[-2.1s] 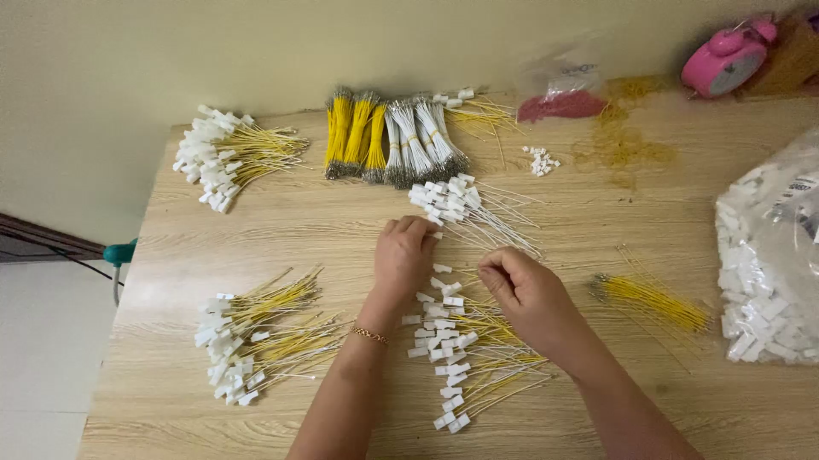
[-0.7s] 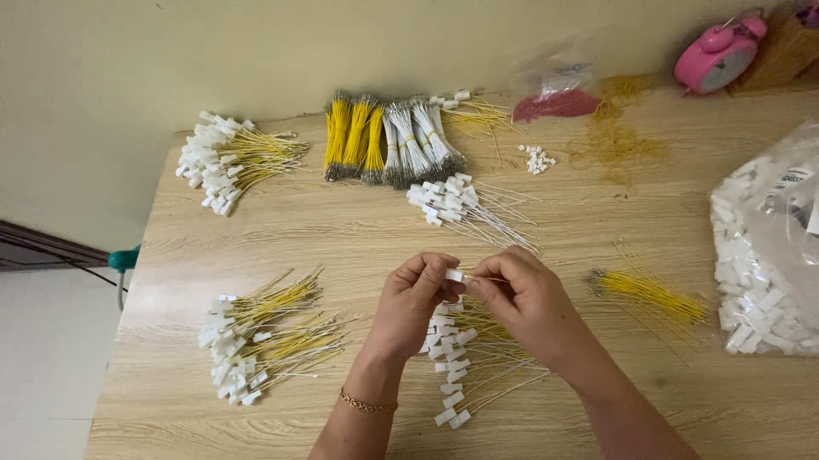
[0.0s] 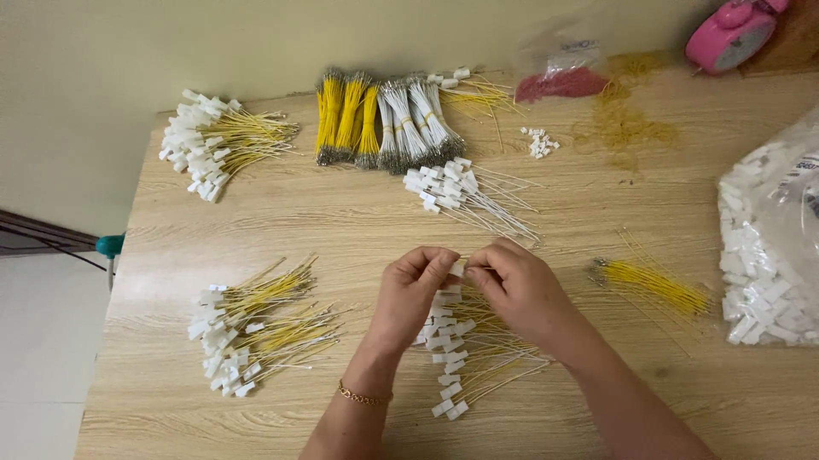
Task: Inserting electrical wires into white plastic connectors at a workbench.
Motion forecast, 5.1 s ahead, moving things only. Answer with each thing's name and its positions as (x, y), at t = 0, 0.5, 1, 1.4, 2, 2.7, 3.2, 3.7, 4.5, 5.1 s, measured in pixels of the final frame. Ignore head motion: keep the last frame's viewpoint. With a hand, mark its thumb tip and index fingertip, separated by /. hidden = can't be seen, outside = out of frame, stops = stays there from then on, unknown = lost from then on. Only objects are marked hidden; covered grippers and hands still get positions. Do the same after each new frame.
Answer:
white connector with white lead: (457, 268) (448, 273) (441, 278) (441, 278) hidden hidden hidden hidden hidden hidden
white connector with white lead: hidden hidden (439, 210) (440, 213) (450, 245) (451, 256) (458, 264) (456, 264) (452, 265) (440, 267)
single yellow wire: hidden hidden hidden (639, 236) (485, 245) (480, 256) (486, 261) (486, 261) (473, 265) hidden
left hand: (447, 256)/(457, 259) (422, 222)/(424, 207) (446, 215)/(444, 207) (443, 219)/(439, 217) (449, 254)/(448, 242) (442, 258)/(450, 252) (445, 260)/(457, 255) (442, 260)/(453, 256) (440, 258)/(450, 256) (450, 228)/(443, 217)
right hand: (468, 273)/(476, 271) (472, 305)/(466, 289) (647, 262)/(664, 253) (644, 239)/(651, 244) (492, 259)/(489, 247) (478, 267)/(479, 260) (476, 270)/(483, 263) (478, 269)/(482, 264) (467, 273)/(473, 263) (504, 248)/(503, 239)

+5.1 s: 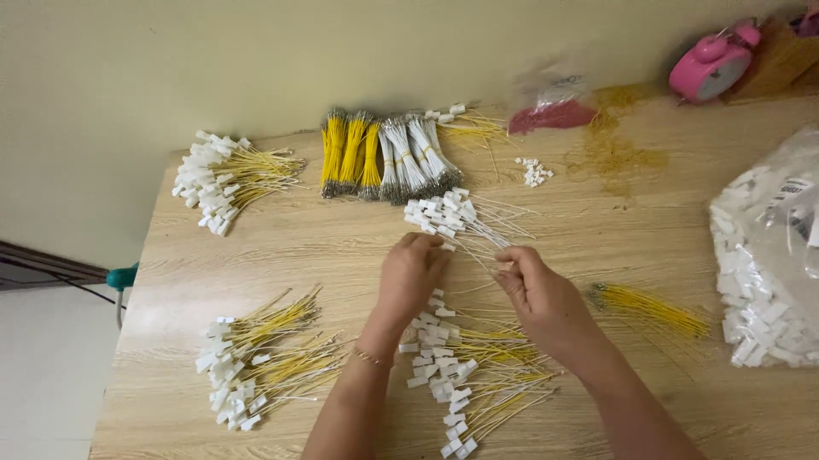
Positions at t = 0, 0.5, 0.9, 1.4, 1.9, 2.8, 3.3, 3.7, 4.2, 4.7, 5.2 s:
white connector with white lead: (447, 245) (448, 270) (448, 290) (454, 296) (458, 300) (451, 292) (451, 292) (451, 292) hidden hidden hidden
white connector with white lead: hidden hidden hidden hidden hidden (423, 224) (423, 227) (425, 255) (448, 268) (463, 278) (474, 296)
single yellow wire: (503, 266) (486, 276) (482, 294) (483, 296) (479, 299) hidden hidden hidden hidden hidden hidden
bunch of loose yellow wires: (633, 303) (633, 303) (633, 303) (633, 303) (633, 303) (641, 306) (684, 286) (689, 270) (701, 270) (553, 285) (511, 294)
left hand: (446, 255)/(439, 244) (445, 275)/(445, 267) (434, 290)/(444, 281) (440, 295)/(450, 289) (445, 294)/(455, 291) (431, 232)/(426, 223) (434, 233)/(422, 224) (432, 260)/(426, 253) (450, 275)/(448, 259) (464, 283)/(467, 270) (471, 294)/(478, 290)
right hand: (499, 275)/(498, 265) (489, 287)/(486, 279) (477, 303)/(479, 297) (475, 306)/(478, 297) (475, 306)/(480, 299) (629, 316)/(640, 296) (673, 287)/(678, 288) (673, 275)/(669, 267) (654, 261)/(645, 264) (535, 285)/(533, 285) (489, 303)/(493, 299)

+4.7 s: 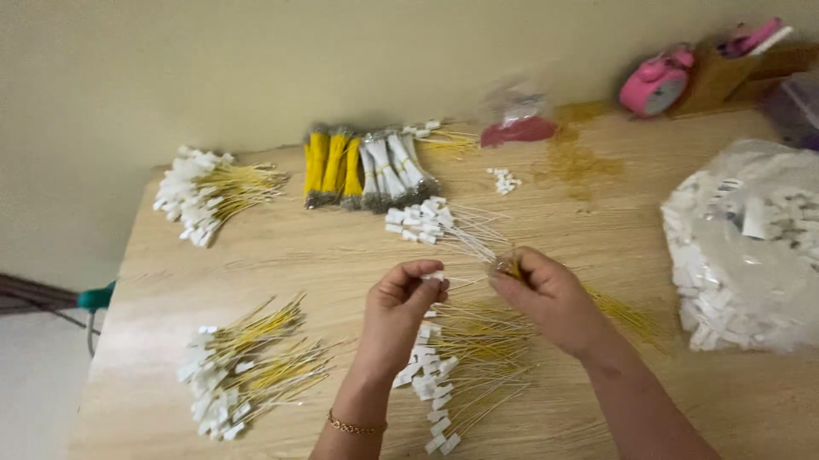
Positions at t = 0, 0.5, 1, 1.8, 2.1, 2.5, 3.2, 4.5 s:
white connector with white lead: (434, 276) (444, 291) (438, 288) (443, 294) (442, 298) (435, 293) (412, 288) hidden
white connector with white lead: hidden hidden hidden hidden hidden hidden (406, 240) (426, 296)
bunch of loose yellow wires: (512, 270) (478, 282) (484, 280) (478, 287) (468, 294) (462, 284) (487, 255) (472, 290)
left hand: (434, 281)/(437, 268) (441, 289)/(448, 285) (431, 288)/(438, 284) (430, 293)/(437, 288) (429, 296)/(435, 291) (428, 297)/(431, 295) (407, 245)/(406, 238) (415, 295)/(426, 288)
right hand: (499, 277)/(497, 279) (458, 297)/(462, 294) (464, 293)/(461, 287) (462, 299)/(466, 297) (457, 305)/(462, 296) (452, 292)/(453, 296) (471, 262)/(467, 261) (454, 303)/(456, 295)

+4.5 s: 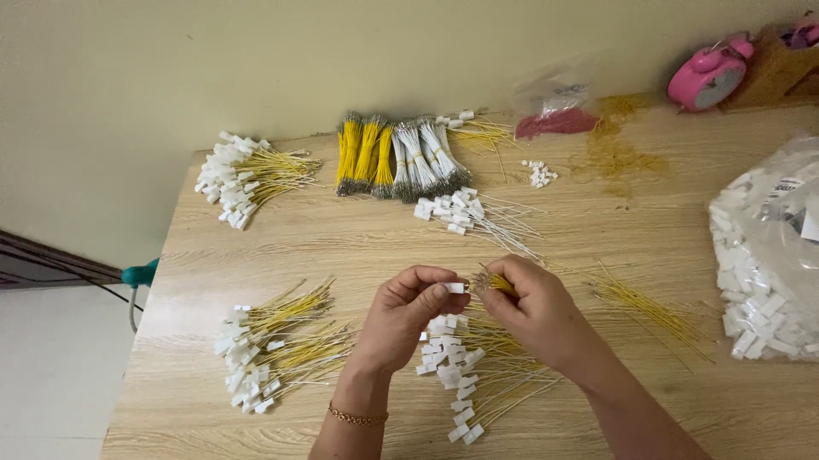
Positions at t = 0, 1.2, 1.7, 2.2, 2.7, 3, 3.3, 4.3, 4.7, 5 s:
white connector with white lead: (453, 287) (475, 258) (475, 258) (475, 258) (475, 258) (475, 258) (475, 258) (457, 281) (454, 281) hidden
white connector with white lead: hidden (459, 234) (453, 251) (450, 276) (455, 284) (455, 284) (457, 291) (439, 286) (439, 286) hidden
white connector with white lead: hidden hidden (420, 229) (420, 229) (420, 229) (420, 229) (420, 229) (417, 233) (421, 246) (452, 272)
bunch of loose yellow wires: (500, 284) (510, 256) (513, 261) (496, 279) (499, 282) (494, 278) (486, 286) (468, 274) (479, 264) (475, 272)
left hand: (442, 286)/(452, 279) (462, 238)/(452, 232) (452, 258)/(453, 245) (447, 284)/(454, 272) (451, 290)/(457, 278) (454, 291)/(459, 278) (456, 294)/(461, 285) (417, 238)/(416, 223) (424, 252)/(425, 243) (451, 278)/(454, 272)
right hand: (481, 296)/(484, 288) (499, 257)/(495, 251) (491, 269)/(486, 259) (482, 291)/(481, 271) (484, 292)/(483, 281) (480, 290)/(477, 288) (477, 295)/(480, 293) (466, 279)/(474, 294) (470, 273)/(473, 277) (467, 282)/(469, 281)

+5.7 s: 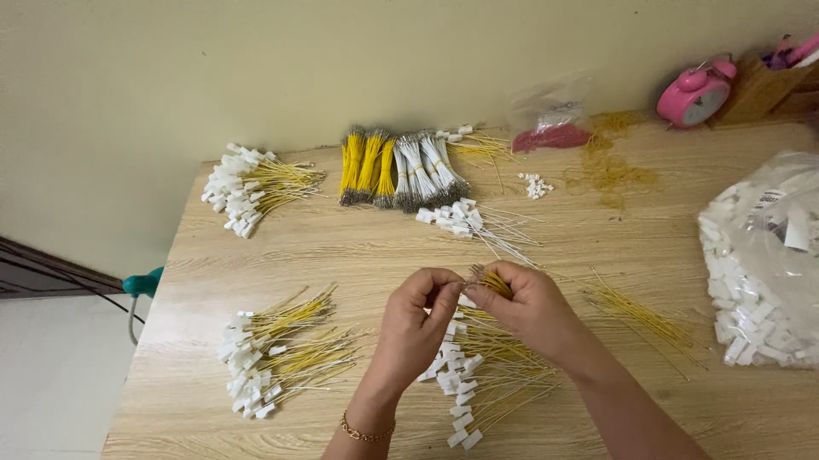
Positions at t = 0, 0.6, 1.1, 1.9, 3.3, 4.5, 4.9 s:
white connector with white lead: hidden hidden hidden hidden (425, 237) (462, 284) (452, 285)
bunch of loose yellow wires: (496, 282) (502, 280) (497, 281) (496, 282) (540, 244) (498, 280) (507, 278)
left hand: (456, 288)/(459, 287) (452, 283)/(460, 280) (440, 277)/(457, 281) (438, 276)/(457, 280) (430, 246)/(427, 237) (457, 286)/(463, 283) (445, 286)/(454, 276)
right hand: (471, 291)/(471, 296) (476, 288)/(475, 289) (477, 288)/(478, 289) (476, 290)/(483, 294) (532, 249)/(526, 252) (477, 290)/(479, 292) (484, 289)/(484, 291)

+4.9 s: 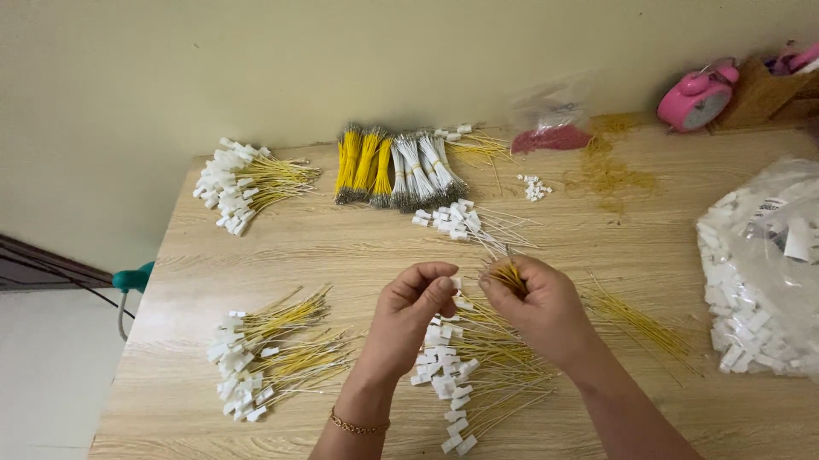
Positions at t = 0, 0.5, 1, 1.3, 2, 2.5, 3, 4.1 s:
white connector with white lead: hidden hidden hidden hidden (459, 235) (453, 254) (449, 285) (454, 293)
bunch of loose yellow wires: (509, 276) (512, 282) (497, 282) (489, 286) (512, 252) (508, 262) (493, 284) (487, 280)
left hand: (447, 282)/(456, 274) (446, 283)/(457, 278) (451, 288)/(459, 283) (455, 291)/(462, 287) (458, 244)/(459, 234) (454, 260)/(454, 249) (444, 290)/(452, 278) (451, 294)/(458, 286)
right hand: (486, 287)/(486, 288) (489, 292)/(493, 297) (480, 292)/(486, 296) (474, 295)/(481, 302) (502, 262)/(502, 266) (493, 271)/(488, 266) (480, 296)/(482, 292) (475, 296)/(483, 295)

